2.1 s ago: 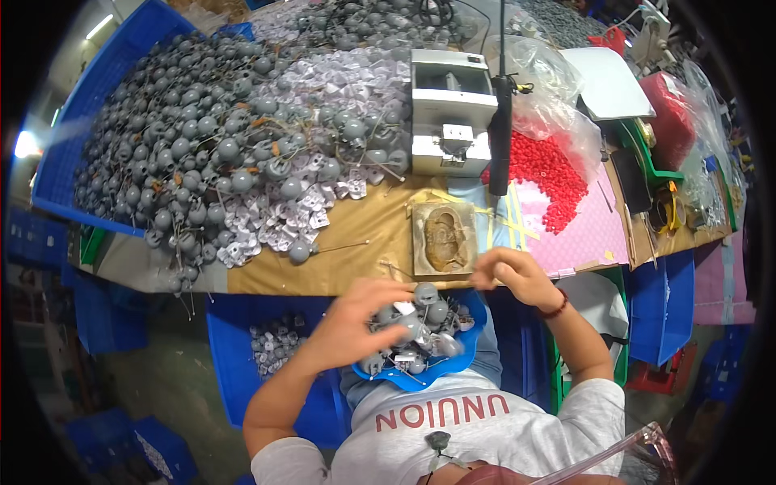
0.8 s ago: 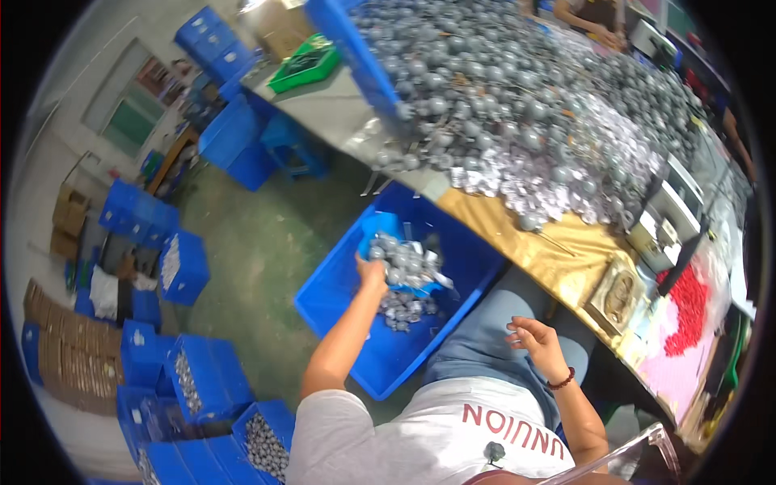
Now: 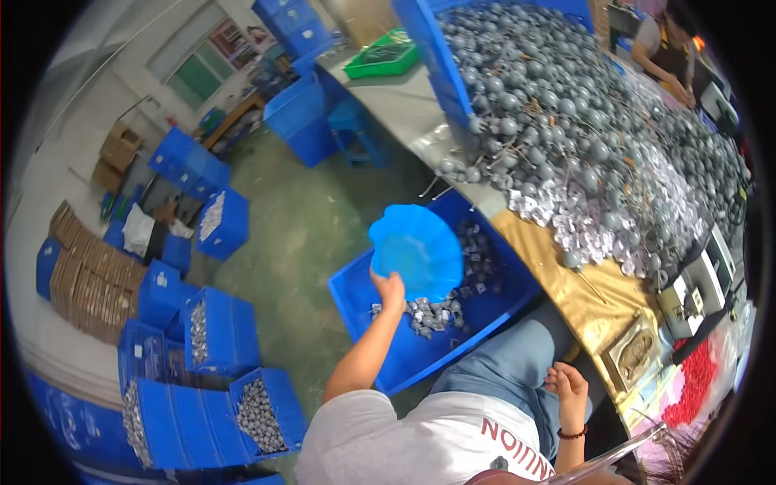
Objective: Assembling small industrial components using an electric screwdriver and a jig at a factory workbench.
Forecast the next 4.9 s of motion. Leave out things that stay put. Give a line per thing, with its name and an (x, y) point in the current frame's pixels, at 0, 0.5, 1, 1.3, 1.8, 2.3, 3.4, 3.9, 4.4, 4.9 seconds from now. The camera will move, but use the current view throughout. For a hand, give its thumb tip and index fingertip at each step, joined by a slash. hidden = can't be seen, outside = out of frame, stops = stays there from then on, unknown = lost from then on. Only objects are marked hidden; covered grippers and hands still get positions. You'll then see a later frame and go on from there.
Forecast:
blue scalloped plastic bowl: (416, 252) (596, 319) hidden hidden hidden hidden hidden hidden hidden hidden
small white plastic piece: hidden hidden hidden hidden hidden hidden hidden hidden (621, 305) (647, 349)
tiny red plastic piece: hidden hidden hidden hidden hidden hidden hidden hidden (685, 367) (670, 354)
left hand: (395, 273)/(377, 255) (533, 327)/(540, 299) (641, 464)/(628, 467) (684, 385)/(644, 435) (636, 331)/(650, 322) (593, 323)/(608, 305) (581, 324)/(598, 305) (609, 290)/(620, 278) (600, 316)/(609, 313) (626, 358)/(636, 352)
right hand: (559, 374)/(554, 369) (583, 399)/(591, 376) outside/(643, 482) unknown

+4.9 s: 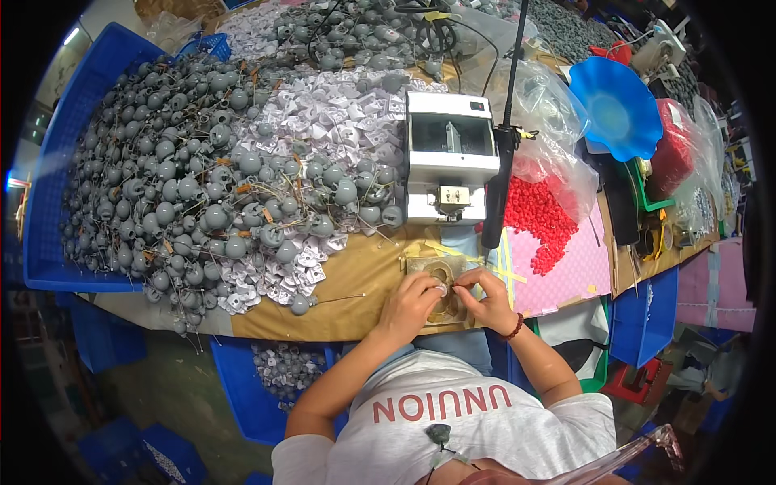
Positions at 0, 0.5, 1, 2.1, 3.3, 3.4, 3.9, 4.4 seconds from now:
tiny red plastic piece: (473, 265) (434, 286) (432, 288) (432, 288) hidden hidden hidden hidden
gray ball part with strings: (392, 216) (392, 216) (382, 302) (373, 348) hidden hidden (473, 273) (481, 280)
left hand: (435, 299)/(438, 289) (404, 268)/(394, 244) (365, 271)/(366, 258) (385, 312)/(403, 312) (403, 339)/(406, 323) (401, 329)/(406, 310) (433, 314)/(437, 289) (428, 310)/(436, 289)
right hand: (456, 293)/(459, 286) (446, 304)/(438, 293) (462, 288)/(457, 281) (446, 303)/(447, 267) (453, 309)/(442, 292) (454, 311)/(443, 295) (481, 300)/(472, 281) (478, 287)/(481, 270)

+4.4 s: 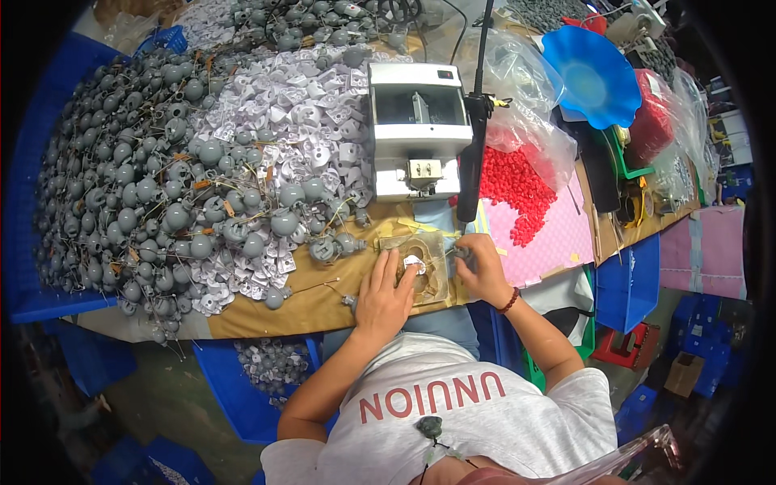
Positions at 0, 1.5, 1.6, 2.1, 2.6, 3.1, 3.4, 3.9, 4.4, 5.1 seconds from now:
black electric screwdriver: (473, 158) (478, 154) (485, 156) (516, 132) (488, 195) (493, 267) (490, 300) (489, 259) (471, 157) (471, 157)
gray ball part with strings: (460, 255) (418, 253) (419, 253) (419, 253) (419, 253) (420, 253) (420, 256) (418, 253) (418, 265) (420, 255)
left hand: (407, 291)/(414, 268) (415, 276)/(413, 251) (415, 275)/(413, 251) (415, 273)/(414, 251) (415, 274)/(413, 251) (416, 275)/(414, 251) (420, 279)/(416, 254) (417, 274)/(411, 251) (414, 276)/(409, 260) (413, 274)/(412, 259)
right hand: (458, 262)/(459, 244) (468, 166)/(473, 156) (474, 166)/(486, 152) (440, 146)/(468, 104) (427, 227)/(435, 174) (424, 274)/(421, 245) (428, 291)/(439, 271) (428, 262)/(434, 252) (434, 249)/(435, 238) (430, 228)/(428, 230)

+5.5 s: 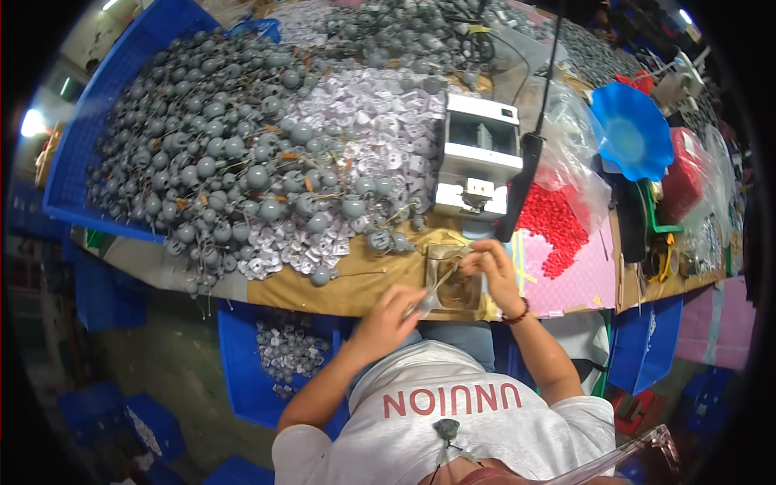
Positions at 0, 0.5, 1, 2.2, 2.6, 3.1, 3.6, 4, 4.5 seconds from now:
small white plastic piece: hidden hidden (379, 291) (451, 273) stops
gray ball part with strings: hidden hidden hidden (386, 214) (421, 224) (424, 243) (410, 286) hidden hidden
gray ball part with strings: hidden hidden hidden hidden hidden hidden hidden (425, 255) (430, 226)
left hand: (414, 320)/(419, 299) (341, 263)/(342, 250) (380, 302)/(384, 293) (366, 194)/(366, 191) (386, 206)/(387, 207) (416, 224)/(416, 222) (418, 271)/(420, 252) (444, 315)/(446, 298) (429, 289)/(437, 256)
right hand: (481, 253)/(472, 248) (495, 266)/(492, 265) (531, 242)/(531, 239) (455, 285)/(455, 273) (464, 267)/(466, 249) (426, 234)/(422, 215) (452, 257)/(442, 243) (462, 293)/(457, 281) (464, 295)/(453, 279)

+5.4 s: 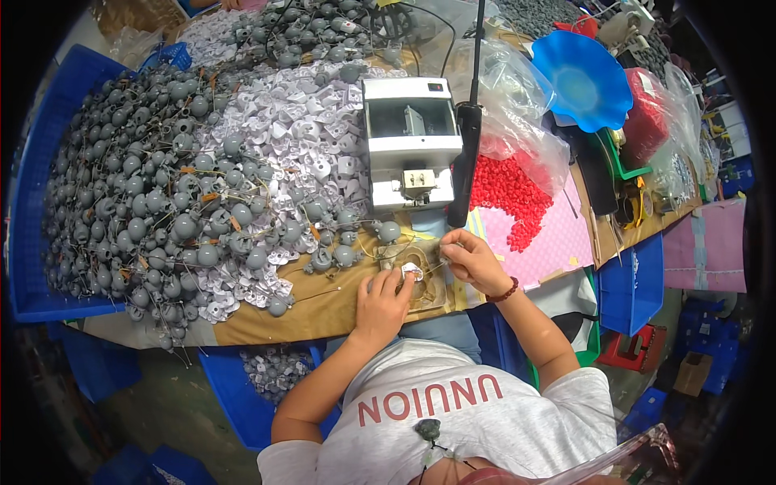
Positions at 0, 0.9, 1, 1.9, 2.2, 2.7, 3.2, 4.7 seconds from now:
black electric screwdriver: (463, 166) (463, 166) (463, 166) (499, 141) (444, 136) (475, 235) (478, 276) (463, 164)
left hand: (401, 300)/(410, 277) (405, 292)/(408, 276) (408, 286)/(410, 268) stops
right hand: (445, 254)/(444, 248) (413, 275)/(423, 254) (414, 275)/(422, 249) (432, 154)/(459, 114) (403, 162)/(414, 126) (420, 261)/(435, 206) (420, 285)/(432, 255) (413, 238)/(417, 235)

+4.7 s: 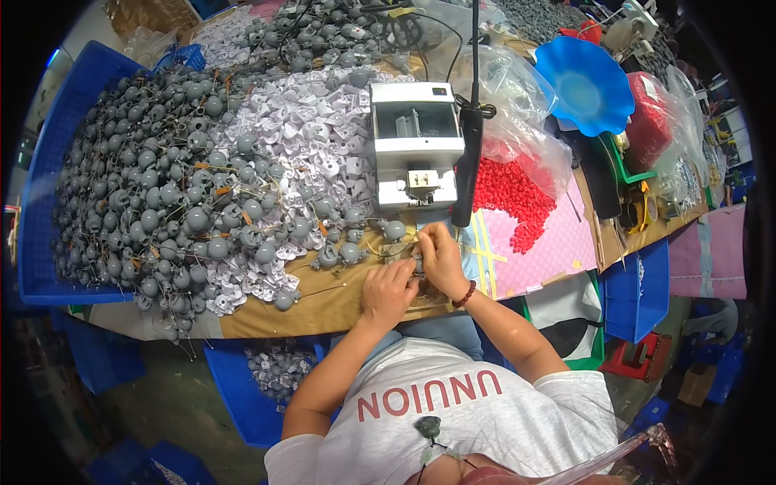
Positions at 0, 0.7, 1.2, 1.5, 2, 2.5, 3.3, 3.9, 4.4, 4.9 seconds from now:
small white plastic piece: hidden hidden (380, 204) (394, 232) (412, 271) (414, 272) (414, 274) (414, 274) (414, 274) (412, 268)
tiny red plastic piece: hidden hidden hidden (492, 206) (458, 235) (412, 274) (411, 275) (411, 275) (411, 275) hidden
gray ball part with strings: (394, 229) (394, 229) (394, 229) (394, 229) (394, 229) (394, 229) hidden hidden (381, 274) (402, 295)
left hand: (413, 282)/(412, 265) (337, 228)/(337, 215) (376, 212)/(380, 192) (411, 283)/(419, 258) (413, 277)/(412, 262) (376, 225)/(378, 222) (374, 248)/(348, 179) (353, 228)/(355, 197) (403, 285)/(394, 253) (412, 301)/(403, 279)
right hand: (417, 238)/(421, 236) (444, 247)/(439, 247) (492, 214)/(494, 210) (488, 212)/(491, 208) (421, 279)/(421, 273) (418, 277)/(417, 265) (364, 219)/(344, 211) (374, 231)/(374, 214) (423, 262)/(410, 249) (424, 291)/(416, 276)

